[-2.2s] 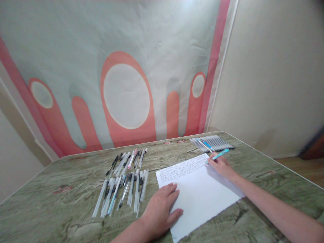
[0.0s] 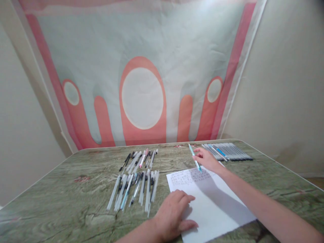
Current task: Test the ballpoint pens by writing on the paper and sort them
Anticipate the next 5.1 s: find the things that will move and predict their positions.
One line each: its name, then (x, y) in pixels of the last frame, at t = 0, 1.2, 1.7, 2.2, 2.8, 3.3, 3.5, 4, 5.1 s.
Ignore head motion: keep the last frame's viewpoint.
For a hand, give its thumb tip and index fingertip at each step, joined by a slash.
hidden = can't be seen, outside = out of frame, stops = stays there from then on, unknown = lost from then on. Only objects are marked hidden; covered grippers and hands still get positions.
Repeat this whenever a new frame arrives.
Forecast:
turquoise pen: (195, 158) (207, 151) (209, 155) stops
translucent white pen: (155, 186) (155, 186) (155, 186) (157, 188) (163, 188) (166, 177) (169, 169) (172, 164) (172, 168)
thin pen ink refill: hidden hidden hidden hidden (154, 202) (152, 203) (154, 198) (157, 200) (156, 176)
left hand: (199, 232)/(196, 201) (196, 229)/(193, 206) (148, 180)/(150, 180) (152, 188)/(151, 189) (154, 192)/(151, 191) (154, 194)/(151, 191) (155, 190)/(153, 190) (157, 192)/(159, 195) (151, 159)/(156, 164)
right hand: (194, 157)/(194, 154) (209, 152)/(210, 152) (167, 180)/(164, 180) (162, 189)/(157, 190) (162, 189)/(167, 190) (167, 178)/(164, 178) (171, 170)/(166, 168) (173, 165)/(167, 160) (170, 169)/(165, 165)

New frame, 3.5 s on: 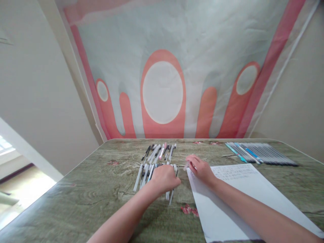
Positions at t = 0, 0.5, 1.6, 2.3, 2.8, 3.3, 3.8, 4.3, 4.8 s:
translucent white pen: (188, 163) (192, 157) (192, 162) (192, 162) (192, 162) (193, 161) (191, 164) (188, 169) (187, 169)
thin pen ink refill: (174, 186) (177, 189) (178, 167) hidden hidden hidden (178, 166) stops
left hand: (175, 179)/(173, 180) (178, 182)/(179, 185) (172, 150)/(177, 156) (170, 165)/(174, 165) (173, 171)/(170, 171) (174, 175)/(170, 177) (176, 157)/(177, 162) stops
right hand: (191, 164)/(186, 161) (193, 159)/(187, 153) (190, 162)/(185, 158) (190, 162)/(185, 157) (190, 163)/(185, 157) (191, 162)/(187, 158) (189, 165)/(184, 159) (186, 170)/(182, 164) (185, 171)/(181, 165)

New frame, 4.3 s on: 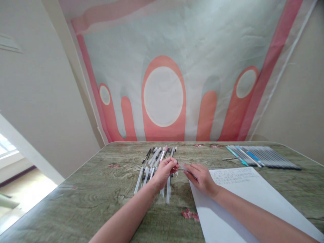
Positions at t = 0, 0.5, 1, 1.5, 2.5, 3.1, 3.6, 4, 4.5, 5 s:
translucent white pen: (188, 172) (187, 172) (188, 172) (188, 172) (190, 170) (189, 168) (188, 168) (187, 166) stops
left hand: (177, 161)/(176, 165) (177, 161)/(176, 164) (178, 162)/(179, 163) (179, 164)/(179, 165) (178, 162)/(181, 161) stops
right hand: (187, 173)/(182, 167) (186, 175)/(181, 168) (187, 174)/(182, 167) (186, 174)/(183, 169) (187, 172)/(188, 171) (189, 170)/(187, 170) (188, 169)/(188, 170) (186, 170)/(186, 164) stops

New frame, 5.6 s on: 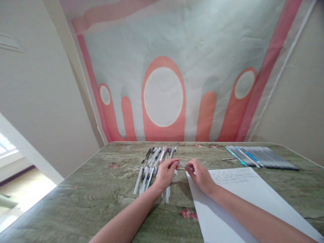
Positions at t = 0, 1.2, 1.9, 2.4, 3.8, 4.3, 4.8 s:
translucent white pen: (187, 167) (184, 166) (184, 166) (207, 152) (268, 170) (266, 170) (266, 171)
left hand: (176, 163)/(179, 160) (176, 163)/(176, 167) (176, 163)/(178, 166) (209, 220)/(212, 198) (205, 209)/(210, 194) stops
right hand: (187, 169)/(188, 167) (187, 169)/(185, 168) (187, 169)/(185, 168) (206, 145)/(199, 152) (254, 169)/(255, 173) stops

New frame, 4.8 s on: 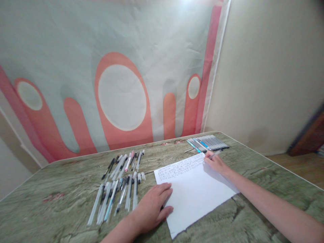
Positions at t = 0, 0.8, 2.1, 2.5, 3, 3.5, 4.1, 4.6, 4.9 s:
translucent white pen: (213, 156) (212, 156) (215, 158) (189, 167) (169, 171) (167, 171) (167, 173) (165, 176) (165, 177)
small translucent pen tip cap: (143, 176) (143, 176) hidden (143, 181) hidden hidden (153, 166) stops
left hand: (170, 211)/(175, 192) (171, 211)/(175, 192) (158, 191)/(160, 185) (141, 182)/(145, 180) (141, 185)/(145, 185) (148, 182)/(149, 183) (152, 165)/(151, 165) (151, 164)/(152, 162) (153, 165)/(153, 165)
right hand: (206, 159)/(207, 161) (206, 159)/(207, 160) (205, 157)/(204, 156) (181, 168)/(179, 166) (161, 170)/(160, 170) (161, 171)/(159, 171) (163, 173)/(161, 168) (161, 177)/(158, 171) (161, 178)/(158, 172)

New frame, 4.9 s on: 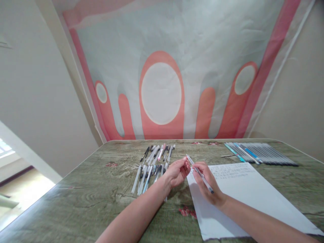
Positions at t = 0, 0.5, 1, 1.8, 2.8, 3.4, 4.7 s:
small translucent pen tip cap: (187, 158) (186, 157) (183, 157) (182, 159) (183, 160) (183, 161) (179, 156)
left hand: (186, 159)/(187, 159) (184, 158)/(184, 157) (182, 157)/(181, 153) (183, 158)/(182, 155) (184, 159)/(183, 155) (185, 159)/(184, 156) (181, 160)/(180, 154)

